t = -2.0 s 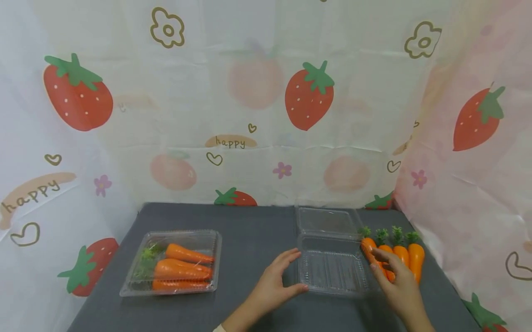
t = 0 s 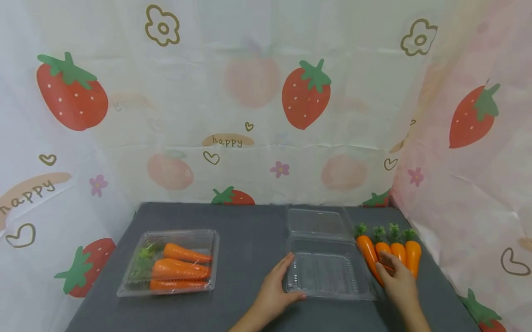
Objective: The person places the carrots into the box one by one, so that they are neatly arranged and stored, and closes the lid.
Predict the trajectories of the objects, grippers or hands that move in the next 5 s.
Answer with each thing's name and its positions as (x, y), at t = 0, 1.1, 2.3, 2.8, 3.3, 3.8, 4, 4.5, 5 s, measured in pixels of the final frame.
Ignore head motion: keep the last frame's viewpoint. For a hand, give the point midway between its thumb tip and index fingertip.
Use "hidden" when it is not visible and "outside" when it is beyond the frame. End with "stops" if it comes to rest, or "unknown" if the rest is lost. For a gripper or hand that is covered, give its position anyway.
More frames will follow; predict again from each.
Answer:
clear plastic clamshell box: (324, 253) (304, 253) (294, 252) stops
orange carrot with green top: (369, 255) (368, 254) (363, 250) (355, 247) (344, 247) (329, 251) (324, 253) (307, 262) (295, 270)
left hand: (295, 267) (274, 270) (264, 269) stops
right hand: (366, 249) (361, 247) (358, 247) (350, 243) (340, 245) (328, 248) (323, 250) (308, 257) (296, 263)

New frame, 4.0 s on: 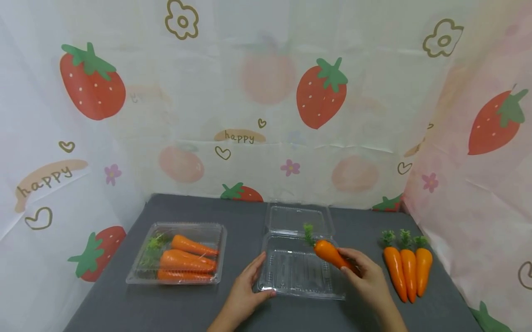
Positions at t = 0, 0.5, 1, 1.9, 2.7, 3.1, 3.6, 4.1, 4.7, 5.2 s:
orange carrot with green top: (332, 255) (314, 263) (302, 270) (297, 282) stops
right hand: (331, 252) (315, 257) (303, 263) (297, 272) (296, 275) (297, 270) (308, 263) (324, 255) (348, 247) (365, 248)

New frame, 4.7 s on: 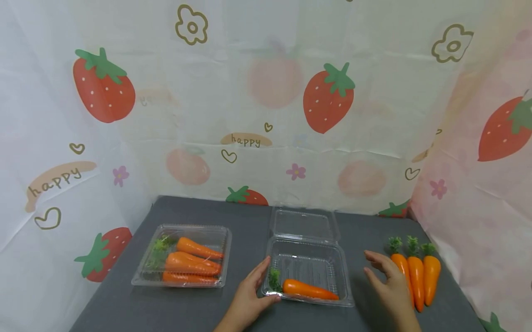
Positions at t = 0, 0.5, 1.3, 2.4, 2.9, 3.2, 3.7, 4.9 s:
orange carrot with green top: (402, 268) (402, 268) (402, 271) (389, 269) (385, 269) (384, 268) (380, 261) (343, 254)
right hand: (354, 253) (371, 254) (389, 259) (379, 263) (377, 264) (376, 263) (371, 255) (338, 249)

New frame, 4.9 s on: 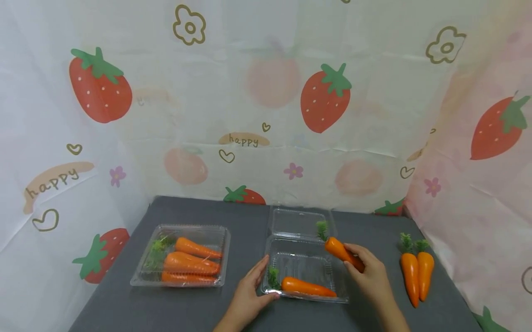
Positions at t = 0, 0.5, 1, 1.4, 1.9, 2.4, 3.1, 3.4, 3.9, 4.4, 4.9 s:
orange carrot with green top: (341, 252) (323, 256) (311, 259) (305, 262) (301, 270) stops
right hand: (335, 247) (319, 251) (307, 254) (300, 256) (296, 262) (293, 262) (293, 262) (294, 261) (300, 259) (326, 254) (355, 252)

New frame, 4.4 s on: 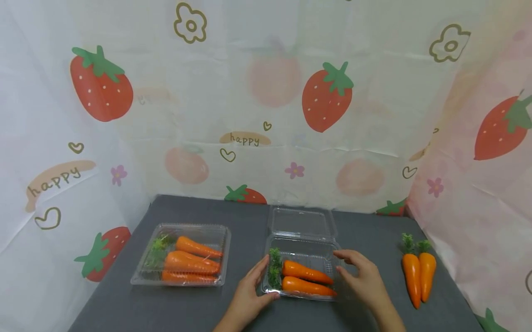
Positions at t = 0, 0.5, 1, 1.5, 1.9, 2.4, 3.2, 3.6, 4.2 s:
orange carrot with green top: (412, 273) (412, 273) (412, 273) (412, 273) (412, 270) (411, 270) (403, 268) (398, 265) (394, 263)
right hand: (327, 254) (356, 252) (375, 254) (389, 258) (398, 262) (401, 266) (393, 268) stops

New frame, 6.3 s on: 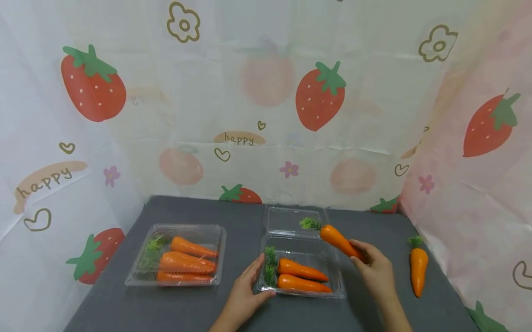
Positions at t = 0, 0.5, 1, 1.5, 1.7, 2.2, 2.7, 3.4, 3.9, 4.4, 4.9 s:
orange carrot with green top: (338, 240) (321, 241) (310, 247) (305, 251) (302, 252) (298, 253) stops
right hand: (341, 243) (327, 243) (316, 247) (310, 250) (308, 249) (304, 249) (303, 250) (299, 251) (308, 248) (328, 251) (338, 254)

